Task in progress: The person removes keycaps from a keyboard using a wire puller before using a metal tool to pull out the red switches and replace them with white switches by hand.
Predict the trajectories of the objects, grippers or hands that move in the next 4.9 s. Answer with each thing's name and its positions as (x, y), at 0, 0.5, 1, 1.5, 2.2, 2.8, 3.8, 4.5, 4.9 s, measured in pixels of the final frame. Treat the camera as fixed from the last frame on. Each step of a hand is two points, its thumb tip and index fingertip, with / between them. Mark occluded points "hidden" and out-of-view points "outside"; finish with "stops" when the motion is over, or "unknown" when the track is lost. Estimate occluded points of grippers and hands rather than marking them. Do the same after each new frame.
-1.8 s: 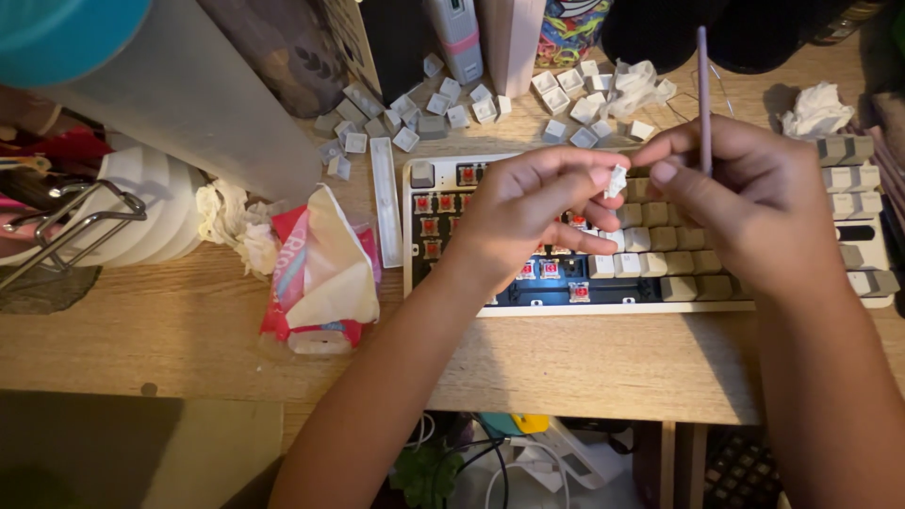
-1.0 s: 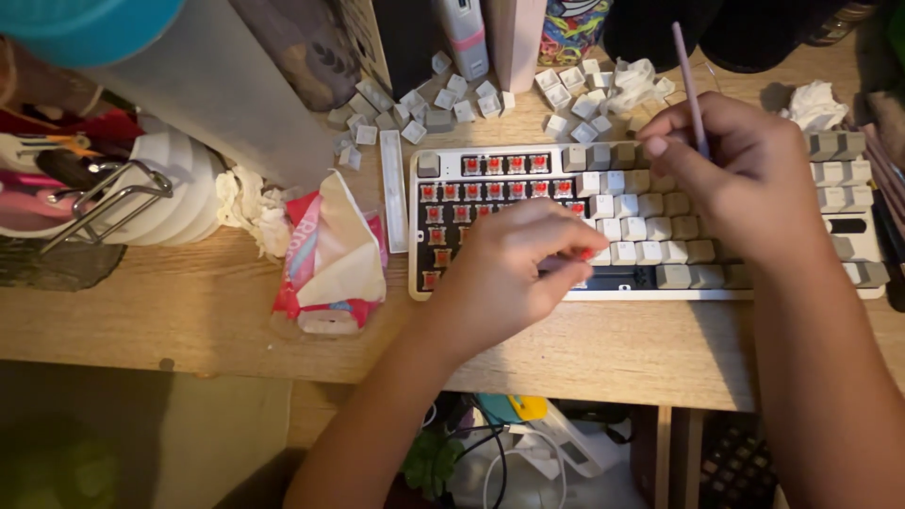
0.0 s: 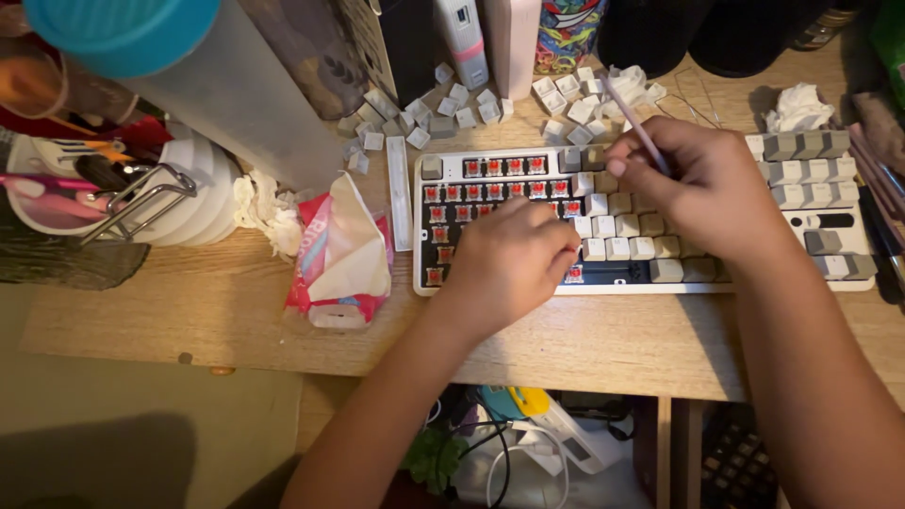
purple-handled brush: (643, 139) (619, 187) (621, 212) (602, 200) stops
wire keycap and switch puller with black grip: (696, 105) (696, 105) (696, 105) (696, 105) (696, 105) (696, 105) (633, 201) (608, 249) (604, 264)
left hand: (574, 252)/(569, 248) (557, 247)/(557, 248) (567, 251)/(565, 254) (579, 255)/(566, 248) (554, 250)/(555, 248) (565, 243)/(567, 235) (651, 235)/(644, 219) (614, 280)/(590, 245) (609, 294)/(580, 248)
right hand: (616, 168)/(614, 161) (618, 195)/(629, 183) (634, 230)/(645, 214) (608, 263)/(601, 246) (604, 277)/(585, 254) (616, 273)/(604, 244) (651, 259)/(643, 231) (609, 279)/(607, 254) (605, 293)/(605, 259)

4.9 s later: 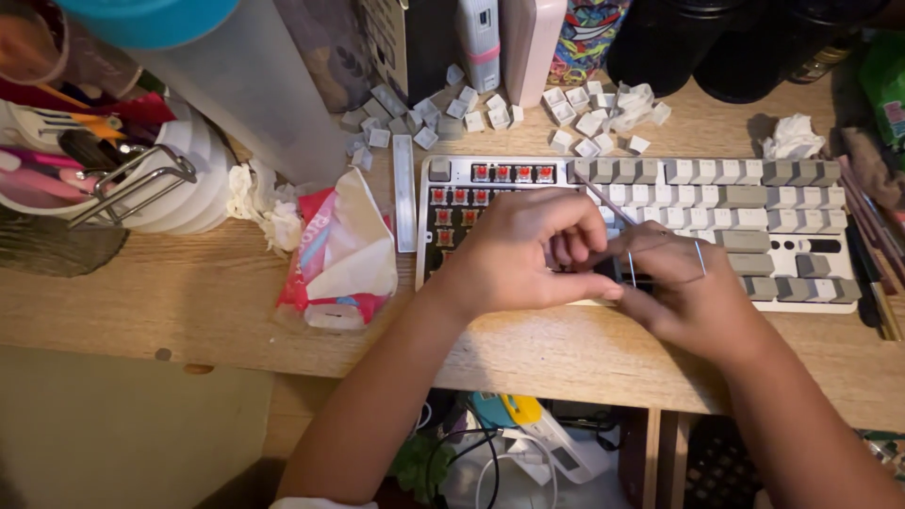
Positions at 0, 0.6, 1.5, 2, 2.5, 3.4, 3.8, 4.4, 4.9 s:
purple-handled brush: (608, 202) (608, 202) (608, 202) (608, 202) (659, 229) (664, 242) (647, 251) (653, 240) (622, 261)
wire keycap and switch puller with black grip: (608, 266) (615, 253) (658, 216) (734, 151) (695, 166) (706, 187) stops
red-stem keyboard switch: hidden hidden (607, 241) (613, 212) (624, 166) (587, 192) (594, 198) (596, 196) (577, 189)
left hand: (615, 295)/(588, 248) (589, 268)/(580, 245) (608, 265)/(609, 225) (618, 223)/(621, 197) (613, 154)/(630, 150) (587, 203)/(597, 176) (590, 213)/(603, 185) (586, 213)/(599, 187) (575, 197)/(583, 173)
right hand: (605, 295)/(607, 262) (608, 280)/(604, 252) (631, 246)/(631, 222) (703, 193)/(714, 152) (662, 217)/(678, 201) (619, 272)/(606, 271) (610, 283)/(602, 280) (612, 274)/(608, 272) (575, 277)/(571, 281)

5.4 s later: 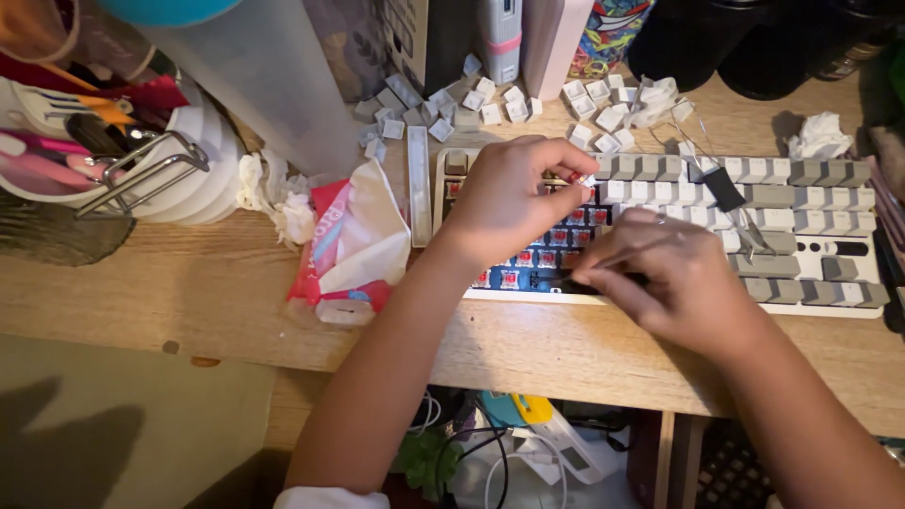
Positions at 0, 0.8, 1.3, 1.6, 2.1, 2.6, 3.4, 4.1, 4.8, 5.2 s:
purple-handled brush: (628, 253) (642, 272) (633, 266) (613, 272) (655, 248) (657, 238) (704, 241) (679, 257) (670, 251) (661, 238)
red-stem keyboard switch: (585, 180) (587, 182) (590, 181) (588, 183) (590, 184) (595, 188) (600, 192) (603, 196) stops
left hand: (588, 191)/(592, 167) (588, 193)/(594, 169) (588, 194)/(594, 170) (589, 195)/(595, 170) (588, 196)/(592, 171) (595, 201)/(605, 174) (599, 205)/(606, 177) stops
right hand: (588, 281)/(585, 276) (591, 273)/(600, 283) (581, 284)/(580, 282) (573, 281)/(573, 282) (602, 262)/(601, 270) (614, 263)/(613, 266) (662, 262)/(666, 265) (635, 262)/(627, 268) (626, 274)/(626, 288) (620, 259)/(621, 266)

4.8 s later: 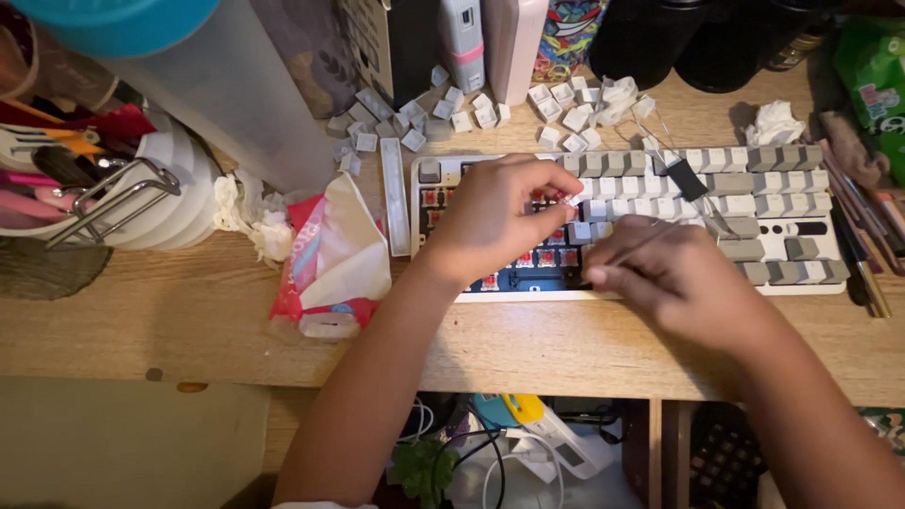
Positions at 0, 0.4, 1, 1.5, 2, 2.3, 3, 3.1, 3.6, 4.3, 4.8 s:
purple-handled brush: (636, 249) (628, 237) (630, 240) (619, 236) (748, 136) (751, 193) (744, 171) (740, 183) (759, 164) (749, 180) (753, 179)
red-stem keyboard switch: (573, 199) (573, 202) (571, 200) (574, 201) (590, 215) (590, 210) (591, 214) stops
left hand: (573, 214)/(578, 185) (569, 216)/(575, 188) (574, 212)/(580, 183) (575, 213)/(578, 186) (583, 230)/(594, 200) (573, 218)/(590, 193) (588, 229)/(591, 208) (591, 234)/(593, 208) (599, 232)/(591, 216) (595, 240)/(606, 215) (592, 239)/(600, 211)
right hand: (598, 274)/(600, 288) (592, 260)/(594, 267) (588, 271)/(591, 272) (588, 272)/(581, 271) (699, 139)/(701, 137) (673, 199)/(679, 196) (638, 206)/(641, 200) (637, 209)/(637, 209) (665, 176)/(678, 170) (642, 218)/(647, 208) (647, 213)/(648, 215)

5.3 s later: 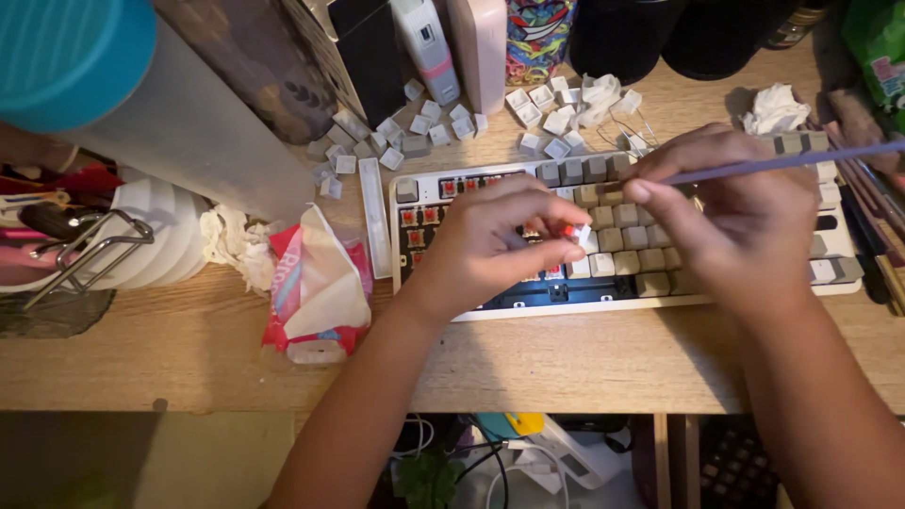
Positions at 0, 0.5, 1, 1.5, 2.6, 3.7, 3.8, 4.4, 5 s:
purple-handled brush: (747, 167) (737, 169) (738, 187) (739, 186) (737, 184) (734, 209) (737, 189) (745, 203) (738, 213)
red-stem keyboard switch: (575, 233) (573, 228) (570, 231) (569, 230) (570, 227) (564, 233) (571, 230) (574, 214) (567, 212)
left hand: (575, 255)/(582, 225) (578, 254)/(586, 217) (572, 251)/(577, 221) (564, 248)/(576, 217) (570, 248)/(583, 201) (567, 252)/(575, 217) (566, 246)/(578, 216) (558, 225)/(579, 198) (554, 219)/(573, 202)
right hand: (635, 188)/(644, 186) (629, 212)/(647, 204) (624, 227)/(626, 227) (631, 216)/(634, 221) (633, 215)/(648, 199) (621, 233)/(627, 230) (620, 220)/(625, 221) (653, 216)/(668, 209) (630, 220)/(640, 223)

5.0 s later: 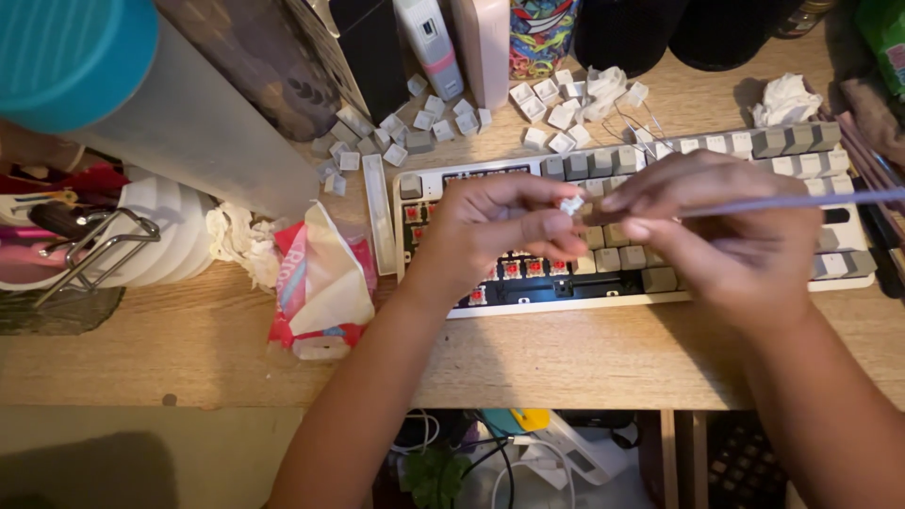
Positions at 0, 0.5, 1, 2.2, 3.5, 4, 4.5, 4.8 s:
purple-handled brush: (747, 206) (746, 177) (733, 186) (665, 186) (596, 226) (581, 218) (581, 224) (632, 193)
red-stem keyboard switch: (571, 206) (568, 217) (569, 218) (564, 270) hidden hidden hidden (571, 292)
left hand: (558, 214)/(578, 197) (571, 234)/(575, 202) (576, 232)/(570, 208) (564, 276)/(557, 267) (557, 281)/(558, 283) (555, 279)/(560, 280) (561, 283)/(561, 284) (568, 261)/(560, 254)
right hand: (635, 214)/(645, 217) (641, 198)/(646, 199) (621, 199)/(634, 205) (641, 196)/(625, 193) (587, 272)/(591, 242) (592, 278)/(595, 240) (592, 278)/(592, 231) (645, 231)/(641, 193)

